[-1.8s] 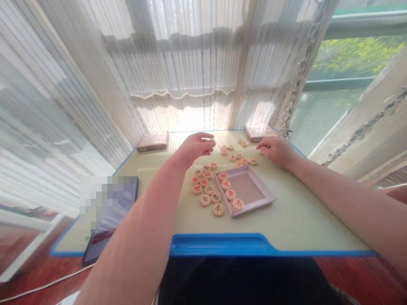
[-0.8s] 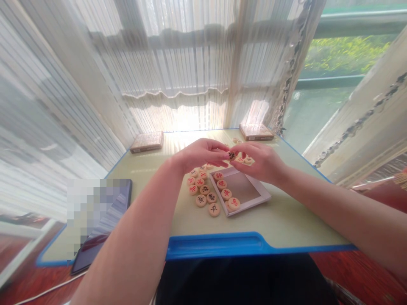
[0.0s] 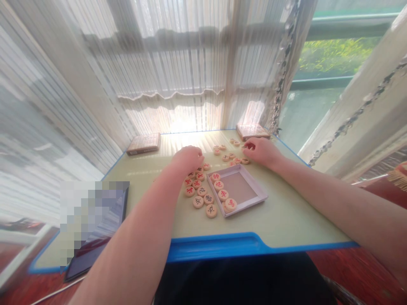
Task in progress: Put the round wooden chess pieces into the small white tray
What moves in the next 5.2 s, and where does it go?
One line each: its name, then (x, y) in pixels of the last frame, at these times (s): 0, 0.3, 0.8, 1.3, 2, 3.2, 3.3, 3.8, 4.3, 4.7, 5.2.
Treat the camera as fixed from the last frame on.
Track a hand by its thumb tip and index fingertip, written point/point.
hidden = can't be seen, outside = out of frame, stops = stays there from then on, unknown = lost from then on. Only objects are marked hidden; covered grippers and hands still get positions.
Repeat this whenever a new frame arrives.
round wooden chess piece with red character: hidden hidden hidden hidden (235, 158) (233, 175) (231, 175) (224, 177) stops
right hand: (244, 149)/(244, 148) (242, 151)/(243, 151) (242, 152)/(240, 150) (243, 154)/(239, 155) (241, 157)/(232, 159) (236, 175)/(231, 175) (236, 175)/(230, 175) (228, 178)/(227, 177) (226, 176)/(222, 177) (226, 178)/(223, 180) (232, 182)/(225, 188)

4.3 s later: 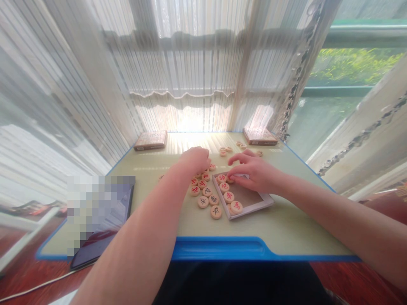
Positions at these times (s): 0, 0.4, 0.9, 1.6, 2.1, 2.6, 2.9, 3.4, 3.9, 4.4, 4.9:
left hand: (209, 161)/(206, 160) (209, 161)/(206, 160) (209, 161)/(206, 160) (209, 161)/(206, 160) (209, 161)/(207, 160) (209, 161)/(207, 160) (212, 163)/(208, 161) (224, 174)/(215, 161) (223, 178)/(214, 159) (224, 174)/(214, 159) (226, 175)/(214, 161)
right hand: (232, 179)/(228, 179) (233, 180)/(229, 182) (238, 185)/(231, 191) (243, 192)/(247, 201) (244, 196)/(248, 205) (243, 199)/(246, 209) (245, 195)/(247, 204) (244, 194)/(244, 203) (244, 195)/(245, 203) (244, 202)/(249, 204) (242, 207)/(249, 203)

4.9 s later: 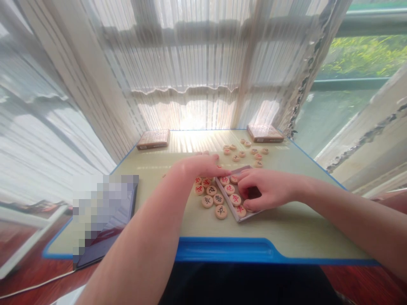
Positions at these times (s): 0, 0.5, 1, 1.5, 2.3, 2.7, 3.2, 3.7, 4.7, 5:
round wooden chess piece with red character: (249, 208) (248, 205) (246, 202) (244, 199) (245, 208) (246, 208) (241, 210) stops
round wooden chess piece with red character: (235, 200) (235, 200) (235, 200) (235, 200) (235, 200) (235, 200) (235, 200) (234, 199) (243, 197) (245, 197)
right hand: (248, 206)/(255, 203) (248, 203)/(254, 203) (247, 205)/(255, 202) (250, 202)/(252, 199) (253, 210)/(252, 208) (251, 213)/(251, 210) (250, 214)/(237, 209) (249, 215)/(235, 208) (246, 214)/(250, 206) (247, 210)/(243, 203)

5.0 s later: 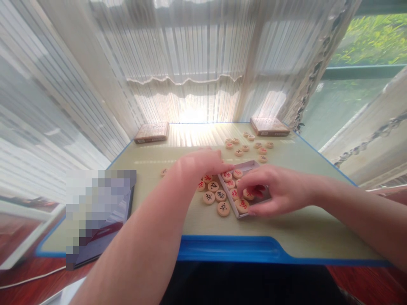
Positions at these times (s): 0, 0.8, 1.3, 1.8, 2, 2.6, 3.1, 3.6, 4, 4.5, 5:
round wooden chess piece with red character: (249, 193) (248, 191) (240, 186) (237, 193) stops
round wooden chess piece with red character: hidden hidden hidden hidden hidden (222, 164) (222, 164) (222, 164) (222, 164) (231, 162) (242, 159)
left hand: (239, 166)/(221, 159) (238, 165)/(221, 157) (237, 167)/(222, 158) (236, 165)/(220, 157) (226, 159)/(215, 155) (216, 191)/(204, 182) (210, 169)/(208, 160) (214, 170)/(214, 159) (210, 157)/(217, 149) (232, 159)/(236, 154) (242, 159)/(242, 153)
right hand: (252, 207)/(247, 200) (253, 194)/(256, 191) (241, 197)/(243, 193) (240, 193)/(242, 192) (239, 186)/(241, 188) (243, 156)/(240, 159) (249, 146)/(245, 147) (250, 166)/(239, 168) (248, 157)/(245, 160) (252, 159)/(247, 161) (248, 164)/(245, 164)

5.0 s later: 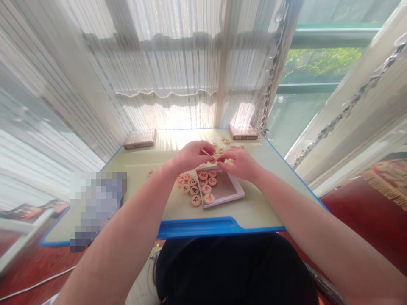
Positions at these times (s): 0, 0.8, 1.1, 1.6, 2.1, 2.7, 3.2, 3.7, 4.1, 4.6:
round wooden chess piece with red character: (213, 160) (217, 157) (218, 160) (212, 172) (212, 172) (213, 173) (213, 172) (211, 173) stops
left hand: (214, 160)/(214, 155) (217, 157)/(219, 155) (214, 160)/(217, 157) (204, 173)/(213, 163) (202, 173)/(214, 166) (199, 164)/(213, 160) (202, 164)/(213, 161) (201, 174)/(216, 167) stops
right hand: (219, 163)/(217, 164) (219, 161)/(218, 156) (218, 164)/(220, 161) (213, 175)/(217, 172) (211, 173)/(217, 171) (218, 174)/(213, 169) (215, 172)/(212, 170) (221, 172)/(214, 176) (220, 173)/(210, 174) (220, 175)/(216, 178)

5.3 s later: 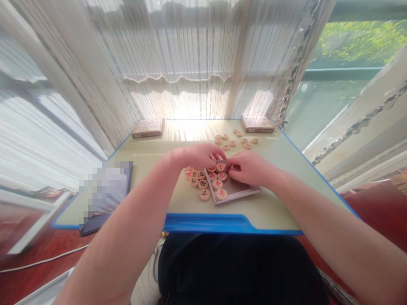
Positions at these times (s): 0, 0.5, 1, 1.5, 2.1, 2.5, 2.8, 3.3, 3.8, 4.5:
left hand: (213, 167)/(225, 162) (221, 169)/(225, 162) (220, 168)/(226, 161) (216, 164)/(224, 158) (213, 169)/(222, 160) (213, 166)/(222, 157) (214, 162)/(221, 155) (216, 161)/(222, 154) stops
right hand: (231, 170)/(227, 173) (229, 171)/(225, 174) (230, 170)/(225, 173) (230, 171)/(229, 175) (224, 169)/(221, 166) (226, 170)/(224, 169) (229, 179)/(225, 180) (232, 182)/(228, 180) (229, 180)/(226, 177) (215, 177)/(218, 174)

